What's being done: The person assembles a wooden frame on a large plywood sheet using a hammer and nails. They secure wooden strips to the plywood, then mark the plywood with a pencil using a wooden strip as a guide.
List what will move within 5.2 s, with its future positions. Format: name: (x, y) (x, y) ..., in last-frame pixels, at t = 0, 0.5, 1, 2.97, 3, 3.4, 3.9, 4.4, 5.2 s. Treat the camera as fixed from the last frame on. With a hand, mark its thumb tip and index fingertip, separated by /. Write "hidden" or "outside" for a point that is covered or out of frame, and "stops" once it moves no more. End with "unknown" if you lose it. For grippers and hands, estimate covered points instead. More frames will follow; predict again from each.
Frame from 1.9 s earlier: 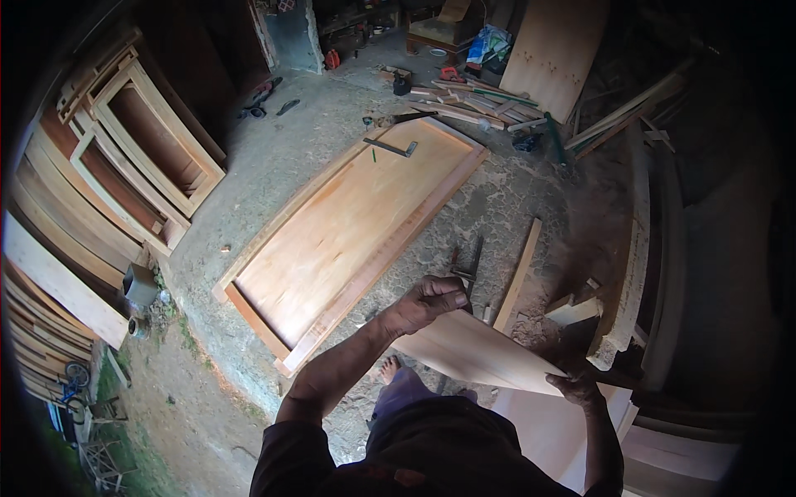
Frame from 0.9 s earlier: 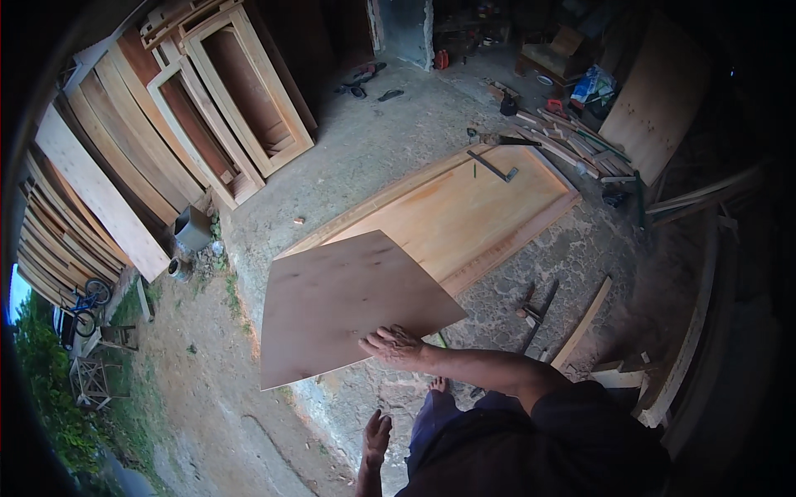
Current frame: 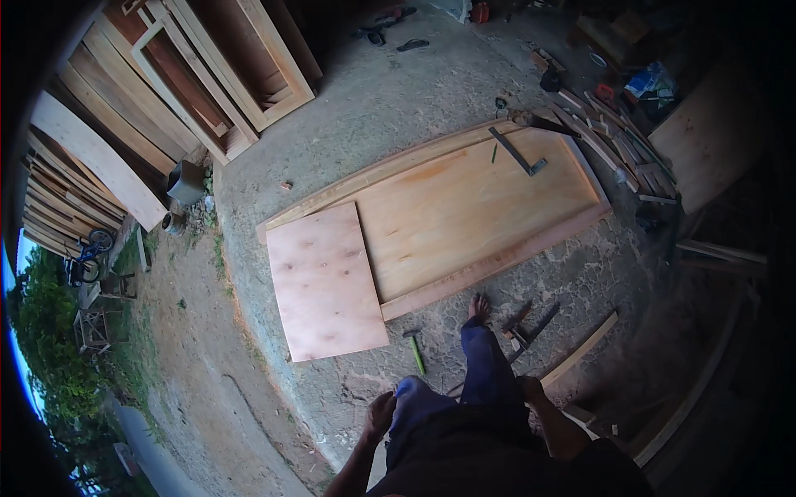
green pencil: (494, 153) (494, 153) (494, 153) (375, 261) stops
left hand: (396, 398)/(394, 394) (386, 390)/(384, 389) (346, 375)/(336, 385) (327, 355)/(320, 357) (322, 357)/(315, 359) (321, 339)/(314, 346) (310, 343)/(301, 349) (309, 345)/(300, 349) (320, 341)/(314, 343)
right hand: (512, 384)/(514, 380) (514, 274)/(514, 272) (489, 202)/(487, 193) (375, 264)/(376, 251) (372, 270)/(375, 254) (379, 261)/(383, 249) stops

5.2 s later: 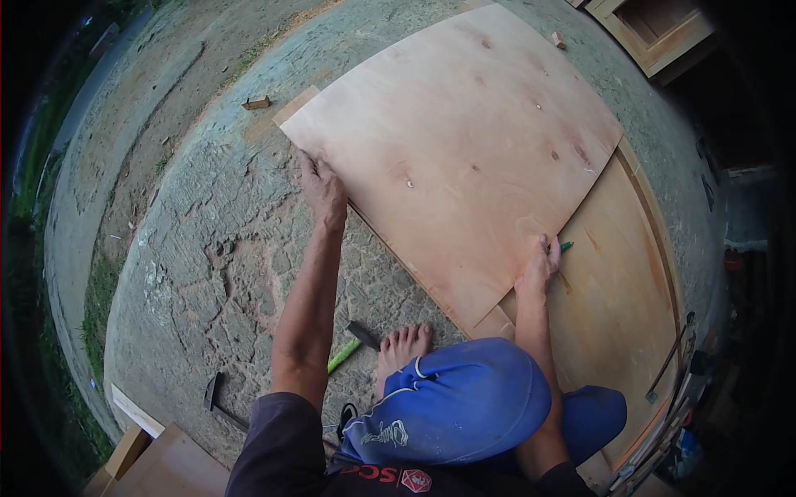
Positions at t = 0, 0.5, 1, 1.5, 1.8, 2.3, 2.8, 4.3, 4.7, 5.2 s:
small pinkish plywood panel: (460, 155) (458, 159) (455, 159) (458, 160) (455, 158) (452, 159) (455, 135) (461, 160) stops
green pencil: (563, 247) (562, 249) (560, 244) (561, 246) (560, 241) (556, 244) (550, 249) (539, 276) (539, 274) (535, 270)
left hand: (321, 153)/(309, 143) (321, 153)/(299, 150) (318, 156)/(297, 150) (321, 154)/(300, 147) (321, 156)/(302, 150) (319, 160)/(300, 154) (339, 93)/(338, 75) (371, 79)/(357, 70) (350, 148)/(317, 128) (332, 165)/(314, 149)
right hand: (544, 235)/(552, 234) (542, 238)/(551, 236) (540, 238)/(549, 237) (542, 239)/(551, 237) (542, 235)/(552, 234) (539, 237)/(549, 238) (529, 239)/(543, 236) (517, 274)/(538, 262) stops

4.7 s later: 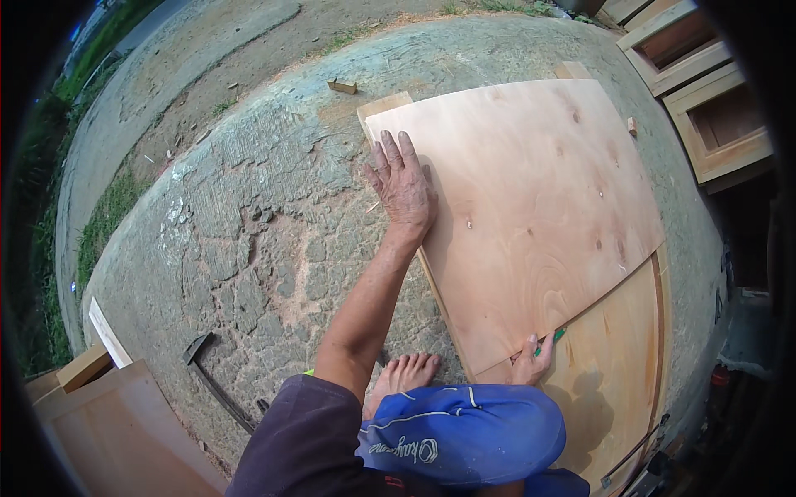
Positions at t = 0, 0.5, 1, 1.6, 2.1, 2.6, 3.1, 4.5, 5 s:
small pinkish plywood panel: (520, 217) (523, 218) (526, 218) (529, 227) (540, 221) (597, 240) (593, 205) (552, 155) (590, 189)
green pencil: (550, 342) (547, 337) (537, 343) (541, 341) (539, 335) (531, 329) (591, 297) (496, 99) (673, 254)
left hand: (424, 168)/(400, 137) (402, 178)/(389, 156) (399, 173)/(386, 155) (401, 172)/(388, 153) (400, 177)/(386, 151) (491, 328)/(516, 305) (501, 331)/(521, 306) (506, 328)/(519, 296) (511, 336)/(518, 296)
right hand: (534, 336)/(552, 329) (530, 334)/(550, 326) (529, 334)/(549, 325) (527, 335)/(550, 324) (521, 333)/(541, 323) (509, 330)/(534, 322) (599, 295)/(603, 294) (507, 111)/(496, 93) (682, 241)/(669, 250)

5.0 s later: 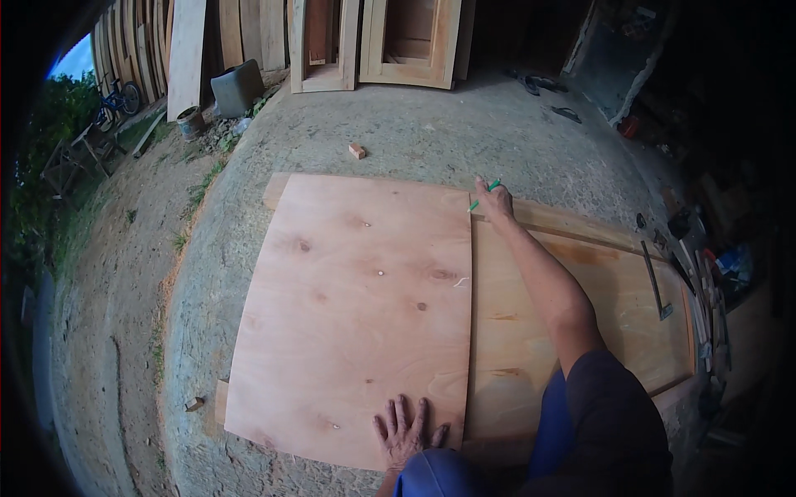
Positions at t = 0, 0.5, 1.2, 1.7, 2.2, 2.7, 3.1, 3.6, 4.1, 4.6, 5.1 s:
small pinkish plywood panel: (356, 317) (368, 308) (384, 322) (390, 337) (397, 344) (322, 347) (240, 476) (236, 448) hidden hidden hidden
green pencil: (485, 194) (477, 199) (491, 407) (475, 443) (469, 394) (401, 433) (456, 366) (587, 380) (599, 400) hidden hidden
left hand: (447, 427)/(421, 401) (444, 428)/(412, 404) (440, 430)/(410, 403) (439, 426)/(411, 398) (388, 423)/(357, 407) (287, 466)/(292, 459) (295, 473)/(290, 467) (309, 434)/(293, 421) (376, 445)/(360, 415) unknown
right hand: (478, 177)/(480, 193) (469, 200)/(471, 200) (487, 407)/(492, 410) (470, 443)/(470, 442) (464, 389)/(465, 389) (386, 447)/(376, 416) (456, 378)/(446, 355) (550, 419)/(538, 407) (577, 404)/(578, 392) outside unknown

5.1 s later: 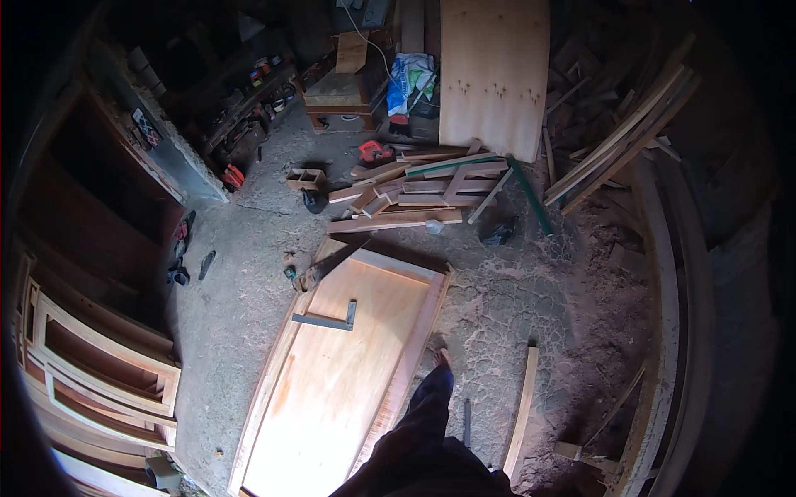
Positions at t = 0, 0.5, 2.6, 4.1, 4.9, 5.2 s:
green-edged wooden strip: (450, 163) (450, 163) (450, 163) (450, 163) (470, 177) (472, 176)
flat brown wooden slat: (461, 171) (461, 171) (461, 171) (491, 194) (488, 184) (488, 184)
left hand: (413, 437)/(413, 427) (502, 311)/(495, 297) (441, 296)/(439, 298) (424, 282)/(423, 283) stops
right hand: (490, 466)/(494, 465) (499, 307)/(494, 305) (475, 222)/(470, 218) (501, 243)/(499, 239) (495, 212)/(496, 200) (495, 211)/(496, 200)

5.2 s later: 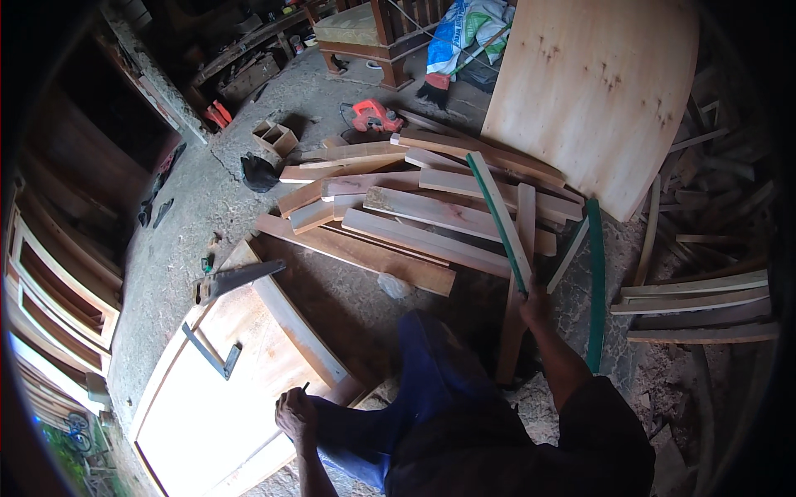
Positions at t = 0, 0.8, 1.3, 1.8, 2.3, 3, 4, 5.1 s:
green pencil: (303, 388) (307, 390) (307, 395) (307, 410) (312, 392) (395, 367) (392, 358) (350, 346)
pale wide wooden plank: (427, 242) (427, 242) (410, 239) (401, 236) (408, 204) (389, 277) (398, 271) (327, 327)
left hand: (300, 394)/(301, 396) (304, 395)/(304, 399) (303, 402)/(303, 404) (306, 415)/(304, 416) (315, 393)/(313, 391) (415, 359)/(427, 351) (417, 357)/(417, 347) (346, 352)/(367, 337)
right hand: (523, 294)/(535, 274) (524, 295)/(537, 270) (472, 275)/(474, 245) (458, 279)/(466, 255) (437, 230)/(432, 225) (425, 264)/(400, 276) (422, 280)/(411, 290) (401, 368)/(384, 345)

